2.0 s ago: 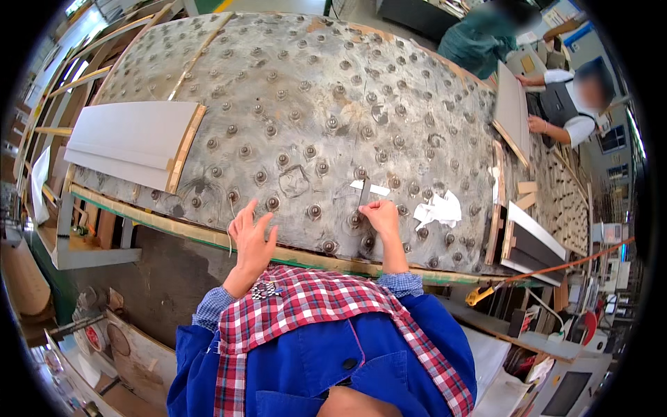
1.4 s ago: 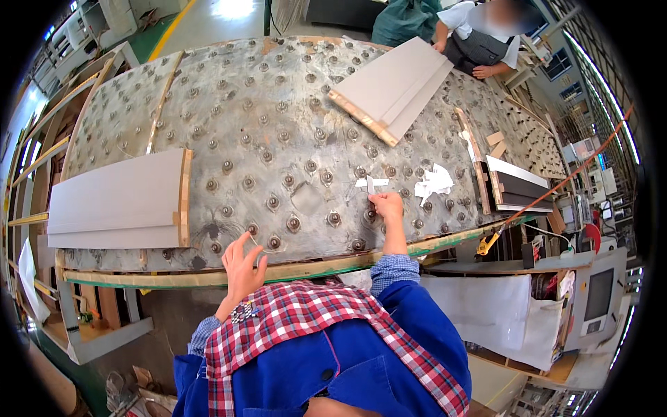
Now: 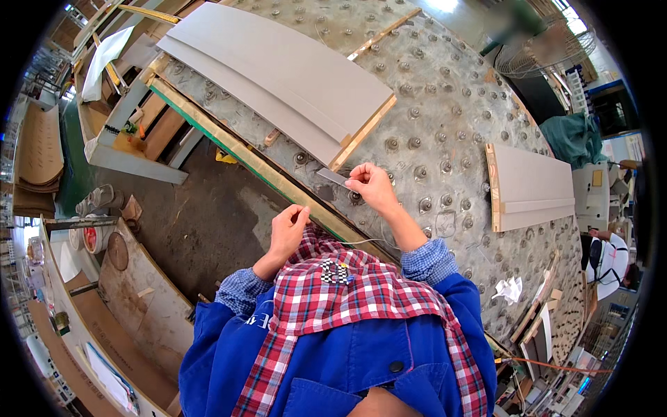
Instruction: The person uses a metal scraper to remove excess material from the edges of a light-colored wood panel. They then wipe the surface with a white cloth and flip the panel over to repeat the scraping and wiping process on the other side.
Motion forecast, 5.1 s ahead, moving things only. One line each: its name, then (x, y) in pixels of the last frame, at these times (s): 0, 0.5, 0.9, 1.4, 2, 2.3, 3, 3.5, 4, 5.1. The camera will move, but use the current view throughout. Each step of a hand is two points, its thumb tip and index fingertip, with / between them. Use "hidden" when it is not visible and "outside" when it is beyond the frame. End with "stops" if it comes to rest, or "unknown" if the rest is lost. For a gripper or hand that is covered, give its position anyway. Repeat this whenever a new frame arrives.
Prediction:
flat metal scraper blade: (333, 177) (338, 177) (337, 171) (342, 168) (342, 167) (342, 166) (340, 165) (341, 165) (337, 166) (488, 310)
long light grey wood panel: (535, 187) (535, 187) (535, 187) (535, 187) (535, 187) (535, 187) (535, 187) (535, 187) (535, 187) (517, 177)
left hand: (306, 208)/(307, 215) (317, 205)/(317, 211) (317, 202)/(316, 209) (298, 148)/(306, 129) (307, 151)/(310, 128) (306, 150)/(310, 128) (307, 151)/(310, 128) (305, 150)/(310, 127) (303, 151)/(309, 126) (496, 232)/(508, 212)
right hand: (346, 182)/(352, 176) (348, 179)/(359, 180) (346, 174)/(362, 177) (347, 169)/(366, 174) (350, 166)/(369, 174) (351, 167)/(371, 175) (347, 163)/(367, 171) (347, 162)/(368, 169) (346, 168)/(362, 175) (483, 316)/(485, 312)

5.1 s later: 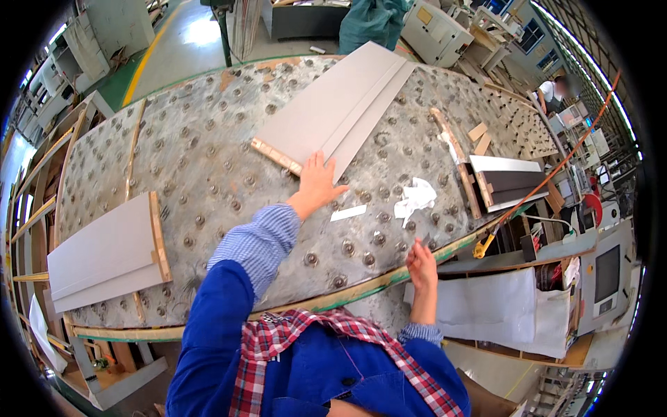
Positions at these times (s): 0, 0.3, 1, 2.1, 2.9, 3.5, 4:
flat metal scraper blade: (416, 236) (431, 246) (373, 198) (321, 170) (304, 170) (278, 171) (373, 212)
long light grey wood panel: (104, 253) (104, 253) (104, 253) (103, 251) (112, 191) stops
long light grey wood panel: (336, 109) (330, 110) (299, 200) (296, 205) (285, 197) (273, 196) (242, 227)
left hand: (340, 185)/(330, 159) (347, 175)/(336, 155) (298, 298)/(289, 268) (110, 252)/(99, 259) (162, 206)/(146, 199) (263, 282)/(256, 257) (189, 330)/(176, 301)
right hand: (417, 245)/(416, 239) (428, 254)/(430, 250) (375, 199)/(373, 195) (319, 182)/(318, 184) (303, 180)/(307, 186) (278, 186)/(282, 191) (368, 222)/(367, 214)

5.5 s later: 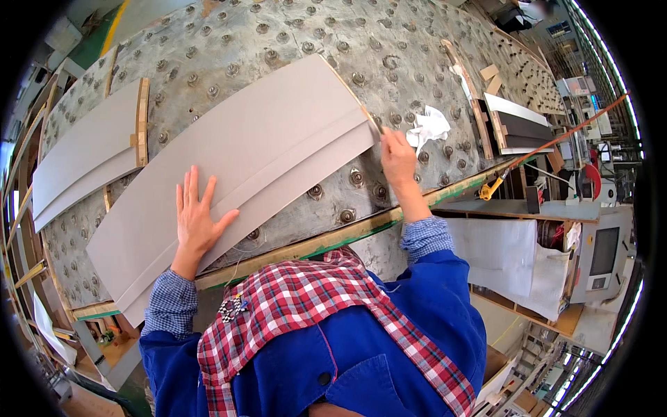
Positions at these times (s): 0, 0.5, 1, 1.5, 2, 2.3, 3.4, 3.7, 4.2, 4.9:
flat metal scraper blade: (376, 127) (258, 221) (338, 154) (388, 123) (406, 121) (366, 131) (261, 205) (365, 112) (261, 209) (289, 173)
long light grey wood panel: (231, 172) (236, 173) (236, 172) (235, 170) (237, 170) (236, 172) (240, 168) (252, 154) (265, 136) (264, 136)
left hand: (234, 211)/(212, 177) (236, 208)/(214, 175) (236, 209)/(215, 177) (236, 208)/(215, 176) (235, 207)/(215, 176) (238, 207)/(215, 176) (138, 271)/(116, 271) (154, 256)/(129, 258) (166, 236)/(139, 239) (166, 236)/(141, 238)
right hand: (387, 137)/(387, 128) (281, 225)/(269, 213) (350, 165)/(345, 150) (385, 133)/(383, 127) (405, 128)/(404, 120) (373, 140)/(371, 129) (278, 211)/(270, 200) (364, 126)/(362, 114) (284, 207)/(272, 196) (301, 183)/(293, 172)

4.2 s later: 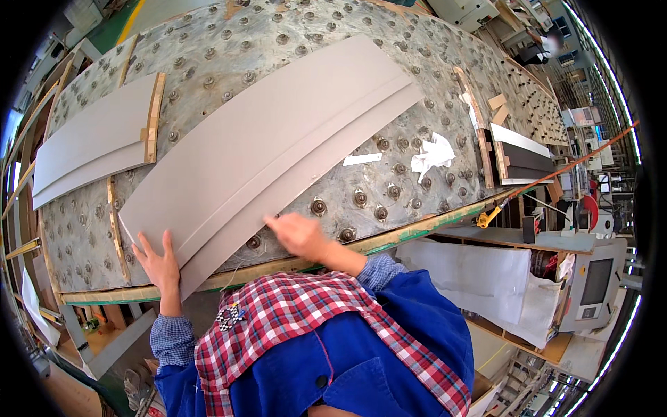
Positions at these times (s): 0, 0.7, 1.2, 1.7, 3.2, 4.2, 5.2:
flat metal scraper blade: (264, 219) (295, 186) (377, 140) (369, 145) (370, 145) (403, 124) (399, 129)
right hand: (286, 220)/(276, 208) (306, 197)/(299, 186) (374, 150)/(376, 143) (362, 145)/(364, 150) (366, 139)/(373, 148) (391, 118)/(395, 125) (387, 121)/(393, 129)

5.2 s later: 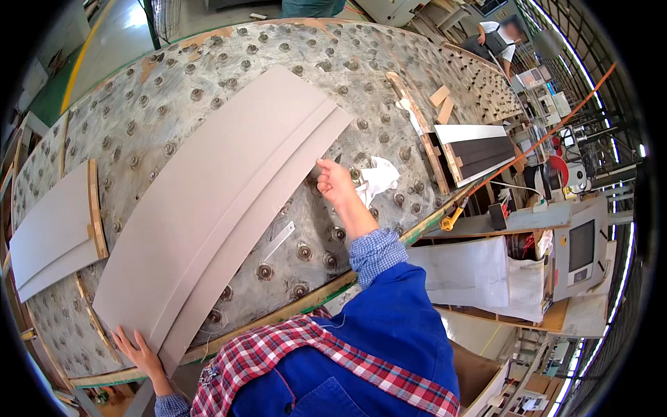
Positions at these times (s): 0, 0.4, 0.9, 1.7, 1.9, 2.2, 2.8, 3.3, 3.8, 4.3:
flat metal scraper blade: (335, 161) (366, 117) (355, 122) (335, 127) (352, 110) (331, 125) (351, 110) (271, 181) (293, 150) (191, 300)
long light grey wood panel: hidden (218, 201) (219, 193) (215, 197) (212, 195) (212, 196) (209, 194) (216, 181) (212, 192) (206, 184)
right hand: (321, 156)/(329, 162) (359, 112)/(358, 118) (356, 127)/(358, 123) (342, 129)/(342, 124) (354, 117)/(356, 112) (340, 126)/(339, 120) (355, 115)/(355, 110) (276, 193)/(271, 182) (290, 160)/(288, 155) (205, 300)/(196, 292)

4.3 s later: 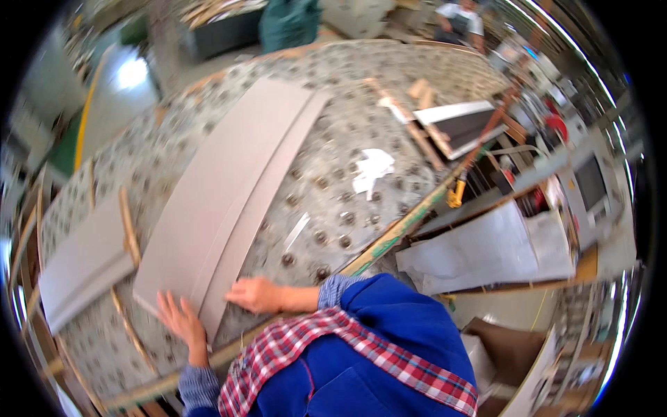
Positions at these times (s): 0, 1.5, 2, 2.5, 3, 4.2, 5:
flat metal scraper blade: (225, 297) (238, 295) (293, 174) (266, 251) (254, 260) (270, 228) (238, 331)
long light grey wood panel: (231, 198) (243, 204) (243, 206) (238, 206) stops
left hand: (182, 299)/(168, 291) (197, 266)/(179, 255) (196, 264)/(179, 254) (196, 261)/(180, 251) (197, 255)/(181, 246) (199, 249)/(183, 242) (201, 245)/(185, 237)
right hand: (238, 297)/(230, 289) (256, 290)/(244, 286) (296, 179)/(291, 174) (278, 254)/(268, 248) (265, 264)/(254, 257) (277, 235)/(268, 224) (253, 318)/(240, 316)

